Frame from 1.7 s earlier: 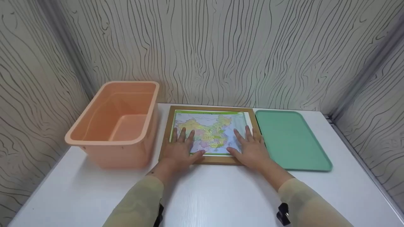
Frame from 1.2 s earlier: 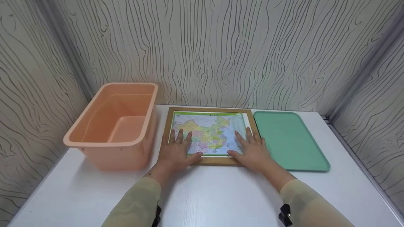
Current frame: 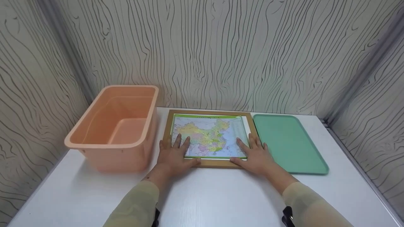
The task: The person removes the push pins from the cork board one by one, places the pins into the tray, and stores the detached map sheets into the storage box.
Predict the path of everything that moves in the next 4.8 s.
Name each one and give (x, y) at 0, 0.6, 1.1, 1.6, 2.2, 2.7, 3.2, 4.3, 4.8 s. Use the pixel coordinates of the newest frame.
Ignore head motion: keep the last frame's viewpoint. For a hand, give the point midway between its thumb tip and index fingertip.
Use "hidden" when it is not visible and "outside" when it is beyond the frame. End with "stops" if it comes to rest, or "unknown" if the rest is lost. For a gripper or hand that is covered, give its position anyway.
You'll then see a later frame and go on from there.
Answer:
wood-framed cork board: (210, 137) (210, 137) (210, 137) (210, 137) (210, 139) (210, 142) (210, 145) (211, 153) (212, 155)
green-bordered map sheet: (208, 136) (208, 136) (208, 136) (208, 136) (208, 138) (208, 141) (208, 144) (209, 151) (209, 153)
small metal push pin: (209, 117) (209, 117) (209, 117) (209, 117) (209, 119) (209, 121) (209, 124) (210, 129) (210, 132)

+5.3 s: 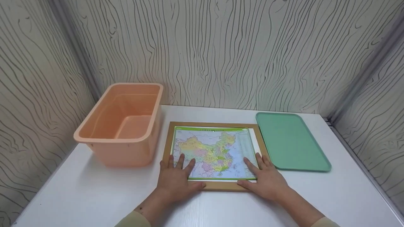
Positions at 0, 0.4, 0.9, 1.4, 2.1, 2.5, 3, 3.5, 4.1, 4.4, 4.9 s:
left hand: (205, 176) (205, 179) (204, 179) (204, 178) (207, 167) (215, 153) (215, 150) unknown

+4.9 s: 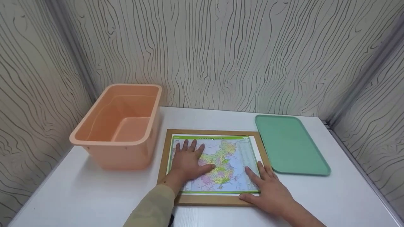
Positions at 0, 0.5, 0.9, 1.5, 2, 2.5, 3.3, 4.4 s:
right hand: (248, 186) (246, 177) (241, 167) (234, 151) (230, 139) (226, 134) (219, 138) (217, 142)

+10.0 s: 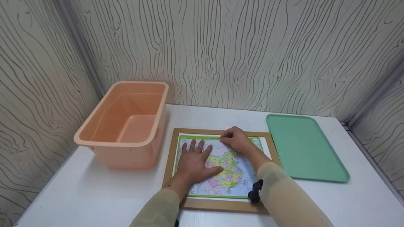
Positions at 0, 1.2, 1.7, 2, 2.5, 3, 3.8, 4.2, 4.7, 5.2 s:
small metal push pin: (221, 139) (222, 138) (224, 136) (227, 132) (239, 128) (256, 126) (281, 128) (290, 135) (291, 140) (291, 144)
right hand: (226, 145) (227, 143) (229, 141) (232, 138) (244, 134) (262, 133) (286, 133) (295, 140) (296, 144) (295, 147)

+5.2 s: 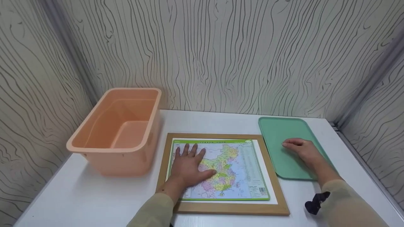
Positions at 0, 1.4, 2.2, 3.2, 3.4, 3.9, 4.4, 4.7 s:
right hand: (287, 148) (278, 137) (261, 142) (260, 142) (259, 144) (257, 147) (257, 152) (257, 155)

